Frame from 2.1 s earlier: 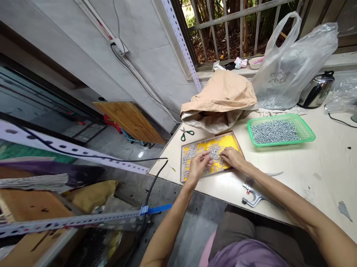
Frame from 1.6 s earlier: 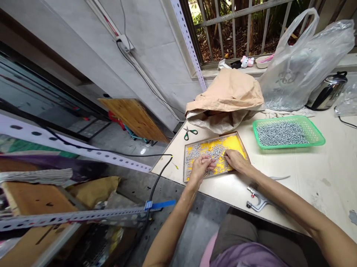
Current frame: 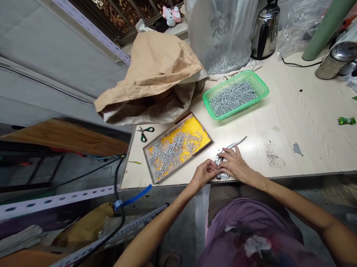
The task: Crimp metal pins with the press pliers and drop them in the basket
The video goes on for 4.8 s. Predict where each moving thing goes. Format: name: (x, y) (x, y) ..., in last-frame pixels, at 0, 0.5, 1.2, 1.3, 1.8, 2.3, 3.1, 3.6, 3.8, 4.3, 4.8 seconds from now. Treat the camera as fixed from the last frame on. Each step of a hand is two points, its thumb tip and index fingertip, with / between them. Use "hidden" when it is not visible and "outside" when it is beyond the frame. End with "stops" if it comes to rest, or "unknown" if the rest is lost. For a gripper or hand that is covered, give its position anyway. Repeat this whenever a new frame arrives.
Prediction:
silver press pliers: (226, 162) (226, 163) (227, 163) (227, 165) (228, 164) (229, 165) (229, 165) (229, 164) (229, 165) (229, 166) (239, 164)
left hand: (223, 171)/(214, 168) (223, 174)/(215, 172) (224, 173)/(218, 176) (225, 173)/(219, 176) (221, 174)/(218, 176) (220, 174)/(217, 172) (225, 171)/(220, 175) (226, 173)/(220, 178) (226, 173)/(220, 177) (224, 172)/(219, 178) (240, 170)/(245, 153)
right hand: (220, 170)/(219, 168) (220, 174)/(219, 171) (221, 170)/(217, 167) (224, 166)/(219, 161) (245, 155)/(239, 151) (244, 166)/(237, 161) (244, 164)/(239, 161) (240, 163)/(238, 141) (239, 173)/(233, 144) (243, 167)/(237, 152) (248, 170)/(244, 150)

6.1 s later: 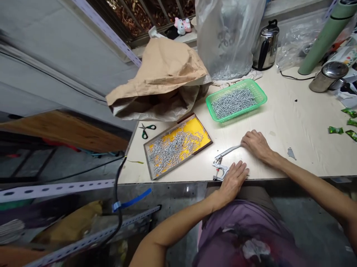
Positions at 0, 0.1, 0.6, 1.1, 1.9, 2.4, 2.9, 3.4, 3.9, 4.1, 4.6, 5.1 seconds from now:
silver press pliers: (225, 162) (225, 163) (229, 162) (233, 154) (233, 155) (232, 156) (231, 159) (231, 162) (234, 161) (241, 162) (242, 164) (235, 164)
small metal pin: hidden hidden hidden hidden hidden (224, 161) (223, 164) (223, 168) hidden hidden hidden hidden
left hand: (244, 177)/(250, 170) (244, 177)/(250, 170) (241, 175)/(249, 171) (201, 137)/(203, 138) (199, 137)/(201, 142) (225, 161)/(223, 164) (226, 167)/(221, 171) (224, 171)/(223, 173) (233, 167)/(232, 159) (242, 168)/(246, 150) (244, 164)/(242, 165) (228, 161)/(228, 155)
right hand: (242, 142)/(244, 144) (236, 143)/(235, 144) (207, 164)/(208, 167) (229, 95)/(228, 89) (248, 157)/(248, 163) (249, 159)/(247, 165) (247, 163)/(244, 166) (243, 166)/(237, 142) (246, 164)/(245, 156) (249, 167)/(243, 153) (248, 162)/(249, 164) (247, 165)/(244, 149)

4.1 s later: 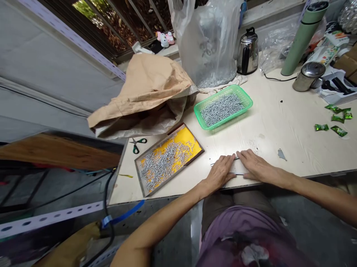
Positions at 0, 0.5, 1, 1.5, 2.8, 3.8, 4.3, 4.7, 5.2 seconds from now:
silver press pliers: (235, 167) (236, 169) (228, 171) (224, 172) stops
left hand: (236, 174)/(238, 155) (237, 169)/(236, 170) (221, 168)/(220, 162) (212, 180)/(211, 182) (189, 144)/(191, 146) (215, 180)/(213, 185) stops
right hand: (243, 172)/(235, 158) (242, 166)/(243, 169) (240, 171)/(235, 154) (234, 176)/(232, 177) (231, 168)/(225, 153) (235, 159)/(230, 153) (230, 149)/(230, 152) (228, 157)/(228, 153) (234, 174)/(229, 156)

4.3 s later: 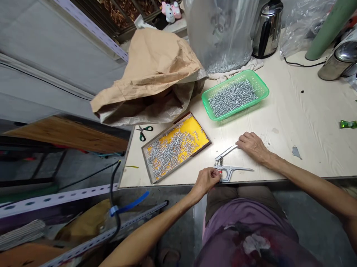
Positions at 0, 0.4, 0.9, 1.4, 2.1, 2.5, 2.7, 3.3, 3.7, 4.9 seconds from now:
silver press pliers: (229, 165) (229, 165) (230, 166) (238, 165) (242, 161) (229, 162) (228, 160) (228, 158) (222, 161) (228, 160)
left hand: (219, 176)/(219, 178) (221, 176)/(220, 178) (221, 175)/(220, 178) (240, 171)/(244, 156) (246, 162)/(240, 163) (244, 171)/(250, 163) (244, 172)/(251, 166) (205, 154)/(209, 148) (196, 133)/(197, 135) (224, 167)/(218, 170)
right hand: (238, 143)/(238, 146) (236, 151)/(236, 146) (242, 168)/(237, 150) (244, 172)/(239, 154) (243, 161)/(247, 164) (249, 153)/(247, 150) (247, 142)/(248, 144) (212, 162)/(215, 165) (214, 102)/(210, 101) (244, 166)/(240, 168)

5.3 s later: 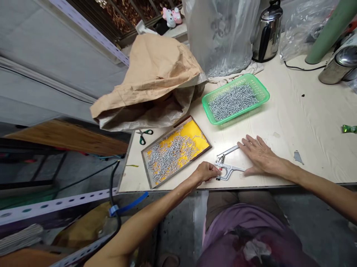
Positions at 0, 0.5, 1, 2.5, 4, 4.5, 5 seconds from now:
silver press pliers: (229, 165) (230, 166) (241, 164) (229, 164) (229, 169) stops
left hand: (224, 173)/(219, 176) (223, 169)/(220, 169) (243, 171)/(245, 161) (216, 181)/(223, 174) (221, 176)/(219, 180) (222, 178)/(218, 181) (224, 180)/(218, 183)
right hand: (242, 172)/(236, 144) (246, 167)/(238, 157) (248, 169)/(246, 159) (212, 174)/(214, 178) (244, 176)/(243, 180) (245, 175)/(242, 180) (240, 179)/(239, 166)

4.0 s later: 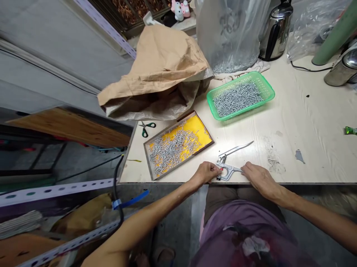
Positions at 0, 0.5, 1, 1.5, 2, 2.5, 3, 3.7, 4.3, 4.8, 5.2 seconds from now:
silver press pliers: (230, 165) (230, 165) (230, 166) (230, 166) (240, 164) (242, 161) (229, 162) (230, 158) (226, 163) (230, 162) (230, 162)
left hand: (222, 172)/(220, 176) (223, 173)/(219, 176) (225, 176)/(219, 178) (222, 175)/(218, 179) (240, 172)/(244, 155) (243, 161)/(240, 164) (243, 172)/(251, 168) (226, 184)/(234, 178) (204, 134)/(206, 138) (222, 165)/(219, 169) (222, 168)/(219, 172)
right hand: (245, 172)/(244, 176) (246, 172)/(243, 176) (241, 175)/(240, 163) (244, 171)/(239, 151) (247, 174)/(244, 155) (245, 161)/(246, 164) (249, 147)/(248, 148) (212, 163)/(214, 165) (226, 148)/(223, 146) (247, 167)/(242, 170) (247, 166)/(242, 169)

